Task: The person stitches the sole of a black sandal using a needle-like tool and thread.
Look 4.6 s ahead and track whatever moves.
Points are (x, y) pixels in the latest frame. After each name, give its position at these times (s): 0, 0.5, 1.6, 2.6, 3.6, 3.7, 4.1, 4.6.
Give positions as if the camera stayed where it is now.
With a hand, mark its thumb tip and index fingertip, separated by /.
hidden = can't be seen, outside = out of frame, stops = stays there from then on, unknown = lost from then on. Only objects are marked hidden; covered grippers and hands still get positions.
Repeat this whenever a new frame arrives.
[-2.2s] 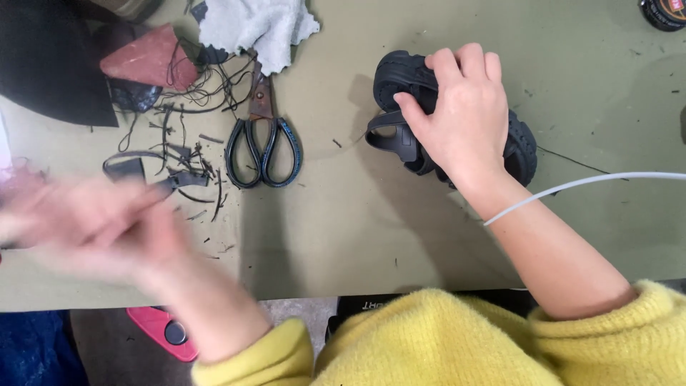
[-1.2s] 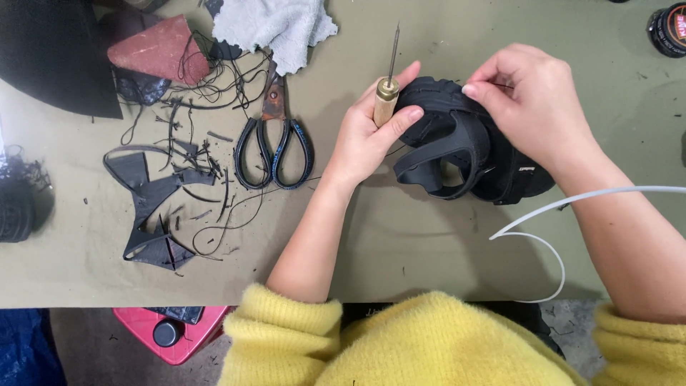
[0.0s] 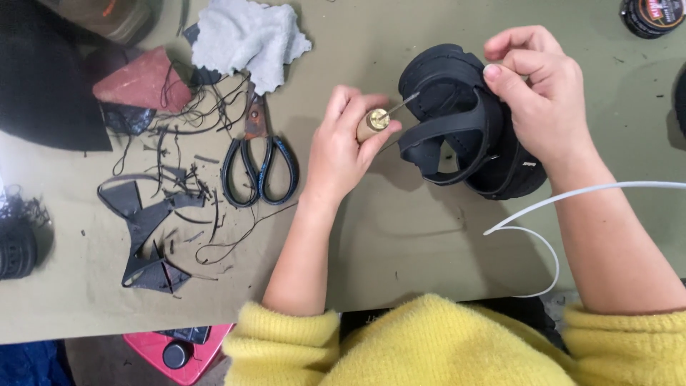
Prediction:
black strapped sandal: (469, 127) (480, 125) (475, 132) (472, 137) (449, 151) (447, 152) (443, 157) (441, 158)
wooden-handled stitching awl: (378, 119) (395, 122) (389, 126) (389, 125) (370, 105) (371, 108) (379, 116) (376, 115)
long black thread: (524, 128) (604, 167) (607, 163) (608, 160) (453, 91) (446, 91) (441, 93) (449, 73)
left hand: (396, 124)/(387, 106) (403, 136)/(352, 145) (394, 135)/(346, 146) (402, 144)/(367, 125) (395, 127)/(386, 79) (394, 130)/(388, 84) (401, 137)/(393, 96) (397, 136)/(391, 99)
right hand: (491, 71)/(500, 101) (517, 69)/(531, 102) (503, 68)/(508, 99) (494, 73)/(502, 105) (469, 75)/(458, 98) (461, 76)/(451, 92) (439, 53)/(440, 72) (467, 59)/(470, 71)

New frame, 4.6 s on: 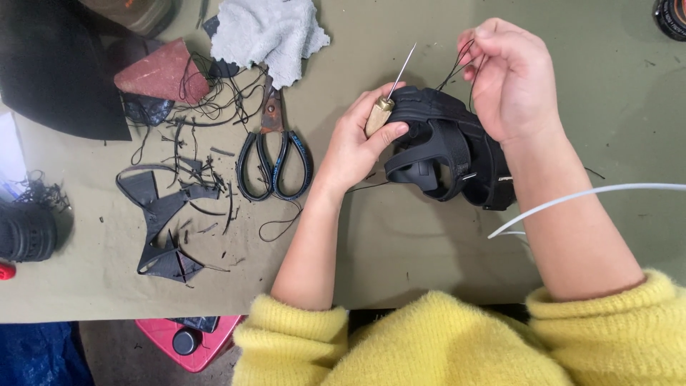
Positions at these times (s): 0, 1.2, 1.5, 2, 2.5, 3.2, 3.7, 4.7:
black strapped sandal: (450, 148) (455, 149) (455, 149) (473, 152) (476, 156) (462, 157) (463, 160) (471, 144)
wooden-handled stitching awl: (386, 103) (389, 103) (390, 104) (385, 106) (390, 110) (394, 112) (393, 113) (418, 131)
long black thread: (461, 60) (470, 53) (475, 53) (566, 105) (641, 164) (630, 173) stops
left hand: (406, 124)/(402, 87) (411, 122)/(406, 85) (409, 123)/(407, 86) (403, 127)/(400, 91) (413, 134)/(406, 87) (415, 129)/(409, 88) (420, 134)/(409, 86) (430, 141)/(418, 144)
right hand: (480, 47)/(483, 59) (503, 16)/(497, 32) (516, 10)/(504, 32) outside (674, 112)/(662, 90) (455, 116)/(454, 102) (457, 88)/(454, 94) (443, 132)/(481, 87)

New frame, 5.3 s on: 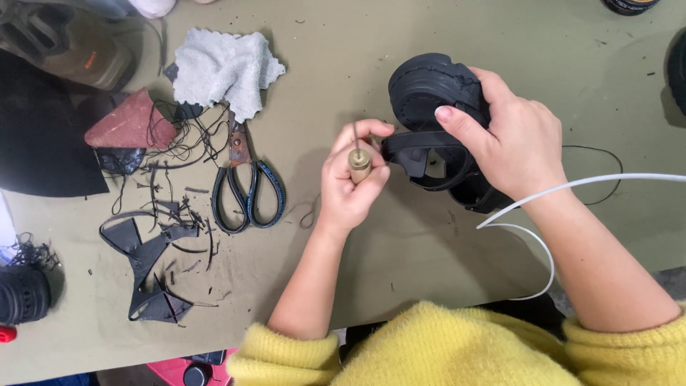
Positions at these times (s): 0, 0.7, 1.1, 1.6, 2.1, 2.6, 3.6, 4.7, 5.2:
black strapped sandal: (448, 134) (448, 138) (437, 148) (434, 150) (445, 163) (441, 163) (415, 165) (429, 144) (437, 147)
wooden-handled stitching awl: (359, 159) (329, 141) (325, 136) (373, 151) (373, 156) (381, 167) (359, 165) (268, 153) (242, 163)
long black thread: (598, 150) (618, 150) (606, 150) (596, 151) (464, 118) (476, 129) (538, 149) (504, 90) (531, 102)
left hand: (384, 166)/(381, 176) (363, 156)/(356, 169) (360, 144)/(353, 154) (400, 159)/(399, 143) (407, 164)/(402, 155) (392, 171)/(412, 164) (365, 177)/(375, 175) (288, 154)/(293, 153) (254, 160)/(258, 159)
right hand: (445, 107)/(467, 77) (454, 111)/(479, 77) (463, 111)/(452, 92) (463, 112)/(464, 121) (475, 110)/(478, 122) (486, 102)/(487, 114) (392, 121)/(400, 121) (599, 90)/(574, 101) unknown

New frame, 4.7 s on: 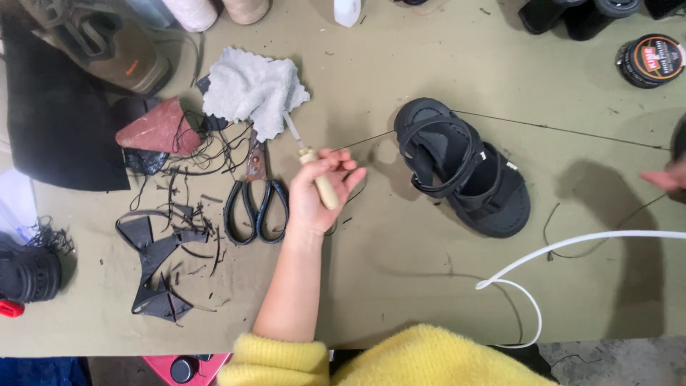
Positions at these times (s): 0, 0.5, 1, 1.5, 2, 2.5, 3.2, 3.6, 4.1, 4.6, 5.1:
black strapped sandal: (461, 168) (476, 175) (454, 174) (454, 174) (445, 178) (448, 185) (404, 231) (404, 231) (404, 231) (404, 231) (410, 233)
wooden-handled stitching awl: (309, 159) (281, 165) (280, 162) (275, 158) (282, 169) (283, 163) (295, 160) (285, 164) (261, 167) (388, 169) (407, 216)
long black thread: (547, 128) (570, 145) (548, 167) (529, 167) (536, 173) (544, 174) (536, 168) (456, 177) (510, 139) stops
left hand: (328, 162)/(332, 162) (293, 164)/(297, 163) (294, 153)/(298, 152) (293, 152)/(294, 152) (300, 166)/(304, 159) (303, 162)/(307, 155) (320, 164)/(322, 147) (297, 167)/(287, 143) (275, 170)/(261, 139) (392, 179)/(399, 142) (411, 207)/(416, 204)

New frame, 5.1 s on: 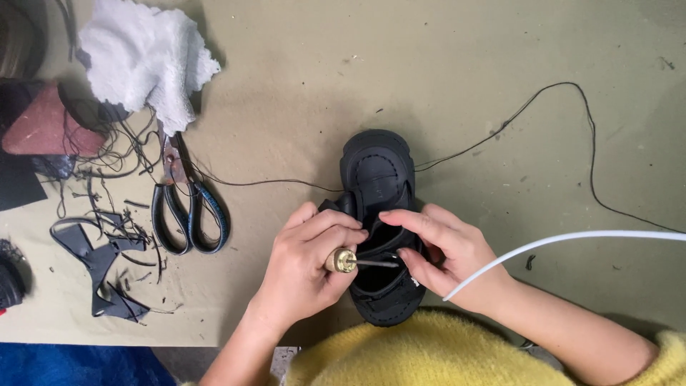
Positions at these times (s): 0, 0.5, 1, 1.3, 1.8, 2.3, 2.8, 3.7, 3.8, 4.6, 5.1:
black strapped sandal: (381, 227) (374, 231) (382, 238) (395, 242) (399, 249) (393, 249) (379, 255) (364, 254) (364, 255) (358, 258) (354, 260)
wooden-handled stitching awl: (345, 261) (305, 194) (343, 214) (346, 222) (350, 228) (351, 236) (356, 239) (350, 231) (350, 232) (344, 223) (347, 233)
left hand: (353, 246)/(362, 238) (318, 224)/(295, 189) (332, 231)/(338, 198) (337, 237)/(340, 202) (316, 243)/(345, 205) (344, 252)/(349, 214) (346, 253)/(354, 215) (340, 253)/(342, 210) (340, 253)/(344, 208) (336, 240)/(347, 208) (337, 252)/(348, 212)
right hand: (403, 251)/(388, 218) (409, 244)/(393, 232) (423, 251)/(410, 248) (429, 258)/(418, 254) (432, 265)/(419, 261) (433, 265)/(420, 263) (429, 266)/(415, 264) (414, 271)/(431, 223) (414, 273)/(430, 232) (407, 278)/(406, 239) (407, 277)/(405, 240)

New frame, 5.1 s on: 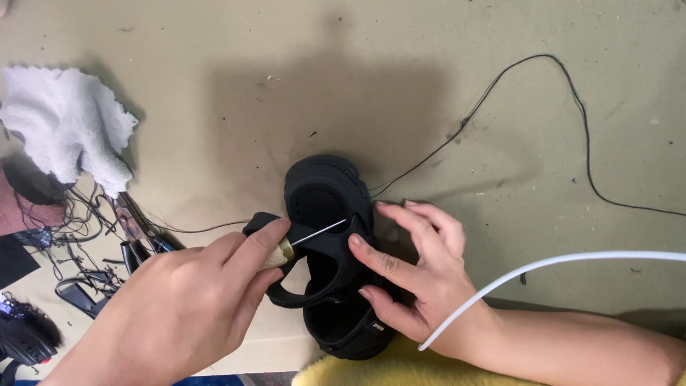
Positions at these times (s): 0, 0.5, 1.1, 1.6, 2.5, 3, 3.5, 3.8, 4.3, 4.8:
black strapped sandal: (332, 257) (332, 266) (334, 265) (337, 261) (342, 261) (356, 240) (344, 250) (342, 250) (339, 247) (345, 245)
wooden-handled stitching awl: (283, 250) (290, 256) (301, 257) (307, 254) (285, 262) (287, 234) (286, 253) (286, 267) (288, 251) (294, 244)
left hand: (273, 273)/(281, 225) (279, 280)/(283, 232) (290, 279)/(290, 229) (297, 273)/(294, 225) (274, 280)/(291, 235) (278, 248)/(313, 225) (269, 280)/(290, 232) (274, 289)/(290, 236) (286, 275)/(281, 226) (300, 264)/(263, 236)
right hand: (365, 285)/(353, 246) (364, 294)/(351, 257) (363, 293)/(352, 258) (364, 288)/(354, 254) (366, 324)/(342, 275) (387, 268)/(354, 227) (384, 266)/(350, 237) (384, 266)/(353, 238) (381, 261)/(350, 227) (386, 249)/(350, 220)

